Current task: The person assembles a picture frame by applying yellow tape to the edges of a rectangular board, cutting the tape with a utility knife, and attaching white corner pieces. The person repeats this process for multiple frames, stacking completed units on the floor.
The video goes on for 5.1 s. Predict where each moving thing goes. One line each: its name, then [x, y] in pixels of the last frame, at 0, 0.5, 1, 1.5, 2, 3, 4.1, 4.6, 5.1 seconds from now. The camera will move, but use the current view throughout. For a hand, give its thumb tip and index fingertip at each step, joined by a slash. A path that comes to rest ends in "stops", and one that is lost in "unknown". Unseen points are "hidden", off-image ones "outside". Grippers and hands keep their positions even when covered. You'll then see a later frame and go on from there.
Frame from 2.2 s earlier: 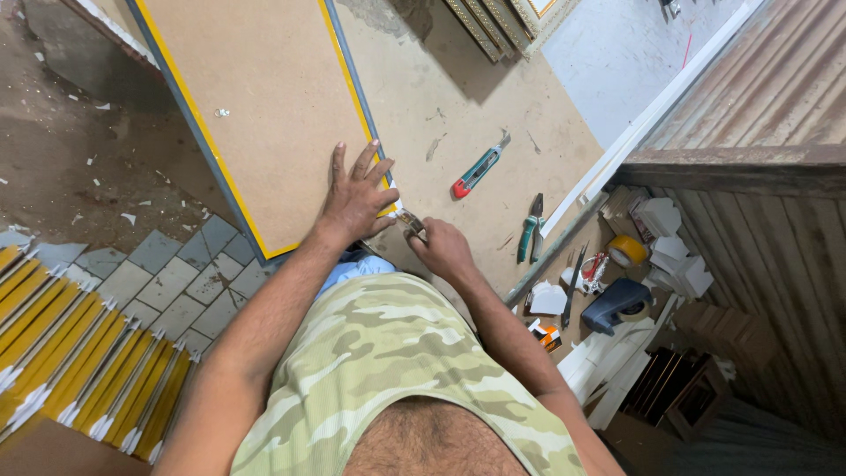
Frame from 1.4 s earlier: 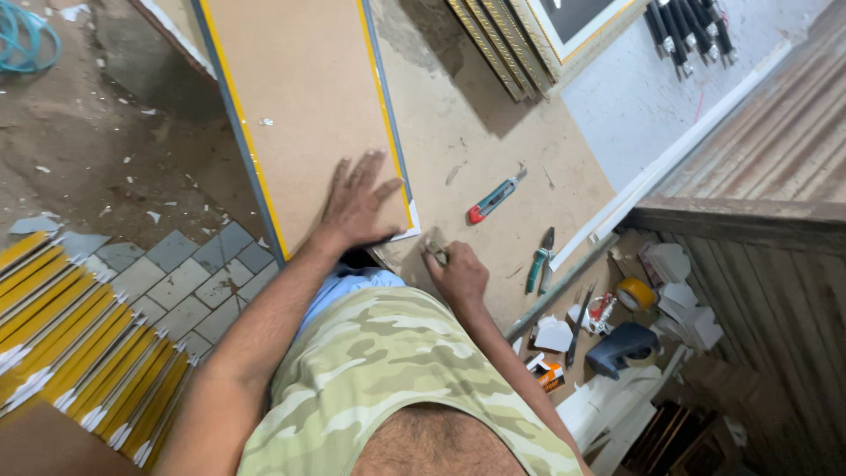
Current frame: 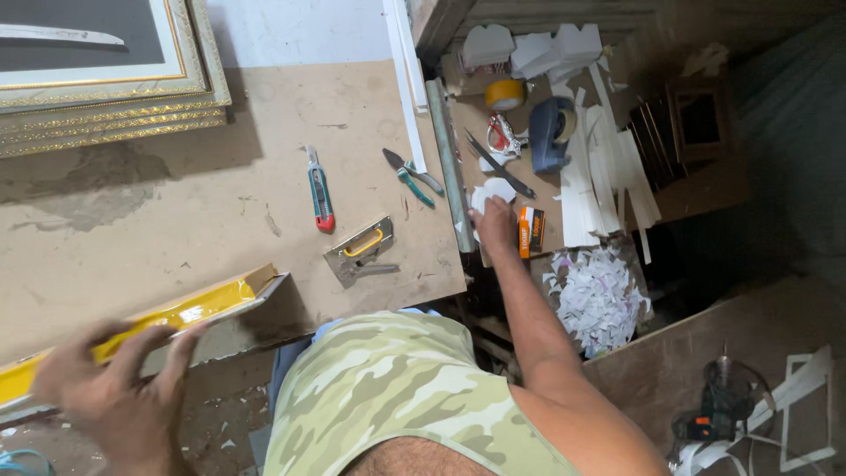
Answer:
yellow-taped picture frame: [126, 350] outside outside outside outside outside [110, 357] [102, 357] [97, 362]
metal staple gun: [361, 251] [361, 251] [361, 251] [361, 251] [361, 251] [361, 251] [361, 251] [348, 255] [314, 284]
white paper corner piece: [494, 193] [492, 197] [392, 200] [249, 254] [246, 250] [241, 299] [278, 272] stops
left hand: [201, 340]/[166, 335] [232, 300]/[232, 272] [221, 292]/[224, 257] [230, 287]/[203, 253] [206, 267]/[200, 244] [223, 324]/[222, 298] [267, 328]/[257, 279] [290, 291]/[277, 275] [289, 288]/[276, 275]
right hand: [475, 214]/[490, 201] [484, 209]/[491, 211] [414, 208]/[417, 208] [286, 257]/[294, 247] [265, 254]/[272, 244] [237, 311]/[248, 291] [301, 286]/[287, 279] [341, 289]/[345, 249] [315, 296]/[333, 289]

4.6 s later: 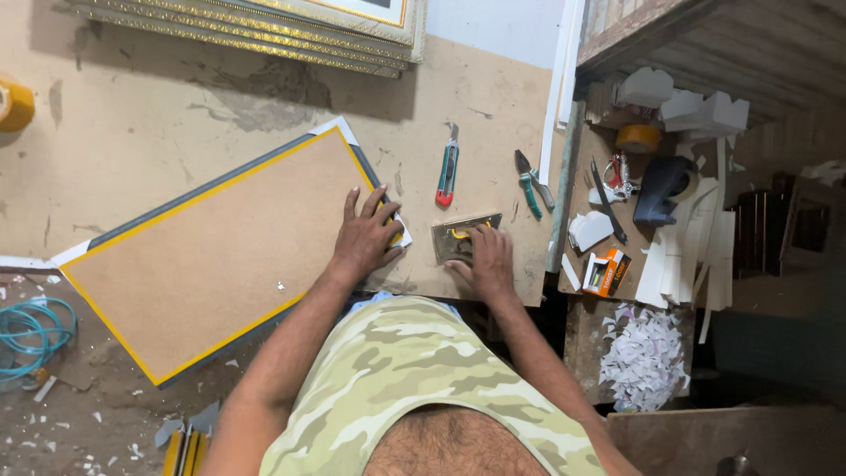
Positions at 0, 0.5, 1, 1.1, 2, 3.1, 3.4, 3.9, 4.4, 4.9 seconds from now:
yellow-taped picture frame: [231, 254] [225, 256] [223, 261] [224, 262] [218, 318] [416, 288] [416, 381] outside outside [391, 475]
metal staple gun: [465, 235] [420, 251] [420, 253] [421, 252] [487, 245] stops
white paper corner piece: hidden hidden hidden hidden hidden [599, 227] [580, 184] [478, 277] [507, 298] [529, 438]
left hand: [400, 251]/[395, 232] [402, 247]/[395, 232] [401, 247]/[397, 232] [401, 250]/[398, 233] outside/[83, 471] [442, 314]/[440, 301] [478, 330]/[473, 325] [516, 321]/[525, 306] [499, 352]/[506, 345] [499, 466]/[510, 460]
right hand: [447, 265]/[466, 230] [420, 262]/[433, 262] [412, 262]/[426, 260] [410, 260]/[423, 256] [384, 259]/[375, 231] [591, 237]/[591, 235] [599, 197]/[598, 196] [484, 247]/[509, 226] [502, 282]/[560, 251] [517, 471]/[528, 416]

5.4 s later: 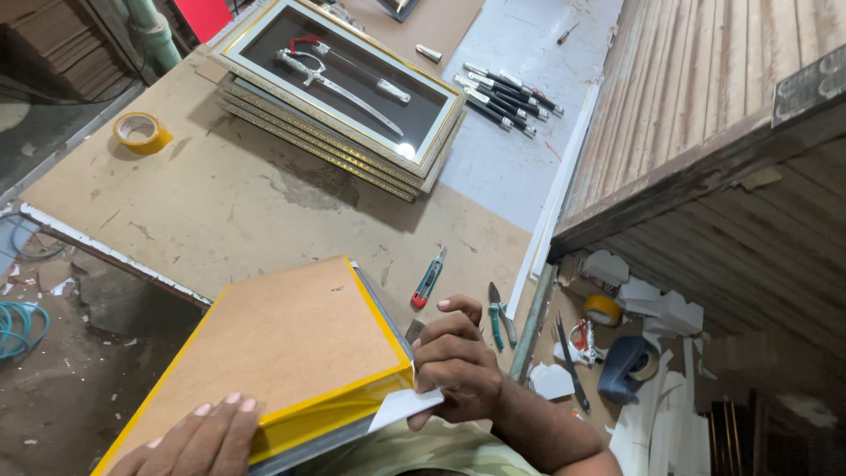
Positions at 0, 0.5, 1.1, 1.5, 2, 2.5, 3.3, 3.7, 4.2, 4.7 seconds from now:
yellow-taped picture frame: [271, 364] [256, 277] [253, 269] [250, 272] [250, 263] [256, 268] [260, 265] [269, 270] [209, 350] outside
metal staple gun: [416, 332] [416, 332] [416, 332] [417, 341] [407, 351] [387, 341] [407, 332] [412, 354] hidden hidden
white paper corner piece: [353, 263] [277, 167] [269, 160] [266, 159] [268, 160] [266, 159] [263, 158] [265, 162] hidden hidden
white paper corner piece: [404, 405] [366, 337] [377, 336] [372, 332] [371, 331] [372, 328] [368, 332] [376, 336] [355, 398] outside
left hand: [240, 438]/[247, 404] [306, 373]/[322, 338] [369, 349]/[368, 320] [370, 344]/[366, 325] [372, 343]/[368, 325] [372, 340]/[367, 323] [301, 334]/[269, 304] [261, 349]/[260, 352] [141, 423]/[154, 394] outside
right hand: [405, 430]/[421, 382] [377, 341]/[379, 337] [381, 345]/[372, 336] [412, 358]/[423, 325] [406, 361]/[419, 357] [382, 352]/[400, 347] [387, 345]/[406, 317] [371, 303]/[379, 290] [301, 314]/[293, 319] outside

